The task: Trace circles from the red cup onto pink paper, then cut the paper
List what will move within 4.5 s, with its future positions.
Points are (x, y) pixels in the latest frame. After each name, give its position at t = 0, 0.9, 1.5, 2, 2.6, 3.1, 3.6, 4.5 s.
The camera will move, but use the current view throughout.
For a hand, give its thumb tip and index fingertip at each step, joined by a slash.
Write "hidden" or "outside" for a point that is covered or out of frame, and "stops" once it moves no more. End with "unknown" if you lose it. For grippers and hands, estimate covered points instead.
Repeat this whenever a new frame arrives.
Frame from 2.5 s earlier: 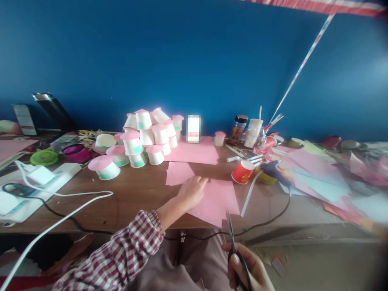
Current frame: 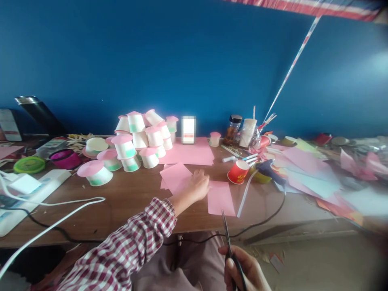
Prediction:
black-handled scissors: hidden (225, 250) (209, 179) (196, 159) (195, 159) (193, 162) stops
pink paper piece: (221, 198) (191, 183) (179, 161) (175, 156) (173, 149) (165, 148) stops
left hand: (212, 185)/(209, 178) (183, 172)/(182, 169) (171, 154)/(172, 153) (171, 151)/(174, 153) (179, 159)/(179, 160) (173, 157)/(174, 160) stops

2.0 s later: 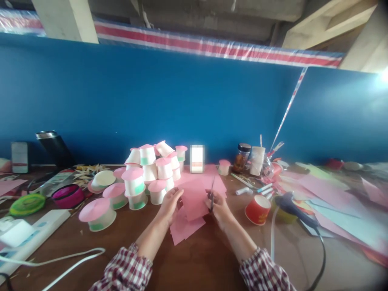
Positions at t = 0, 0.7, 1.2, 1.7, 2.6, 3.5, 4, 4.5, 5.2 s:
black-handled scissors: (212, 196) (210, 195) (208, 199) (208, 197) (207, 198) (199, 208) stops
pink paper piece: (195, 200) (191, 191) (183, 189) (183, 191) (183, 189) (177, 187) stops
left hand: (184, 187)/(186, 188) (192, 196)/(192, 195) (186, 194)/(186, 195) (187, 196)/(185, 198) (184, 193)/(184, 195) (180, 190)/(180, 192) (180, 190)/(180, 194) stops
right hand: (203, 198)/(205, 191) (202, 196)/(204, 191) (203, 199)/(208, 197) (204, 202)/(211, 206) (202, 200)/(206, 196) (194, 209)/(192, 205) (193, 211)/(191, 208) stops

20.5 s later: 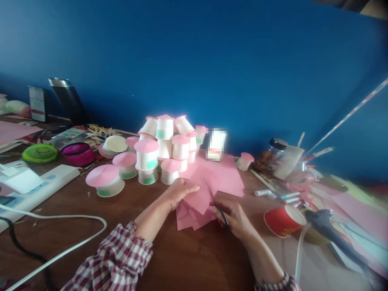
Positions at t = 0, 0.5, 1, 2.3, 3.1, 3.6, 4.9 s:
black-handled scissors: (219, 208) (218, 207) (219, 208) (234, 196) (245, 197) (233, 194) (234, 189)
pink paper piece: (201, 190) (201, 190) (200, 190) (198, 184) (220, 185) (214, 186) (215, 188)
left hand: (201, 187)/(198, 189) (202, 187)/(199, 189) (202, 187)/(199, 189) (199, 178)/(198, 180) (212, 190)/(215, 191) (213, 189)/(213, 190) (203, 179)/(202, 189)
right hand: (211, 208)/(208, 207) (211, 209)/(208, 206) (212, 209)/(210, 208) (225, 196)/(225, 187) (237, 190)/(237, 189) (220, 194)/(227, 186) (230, 196)/(229, 186)

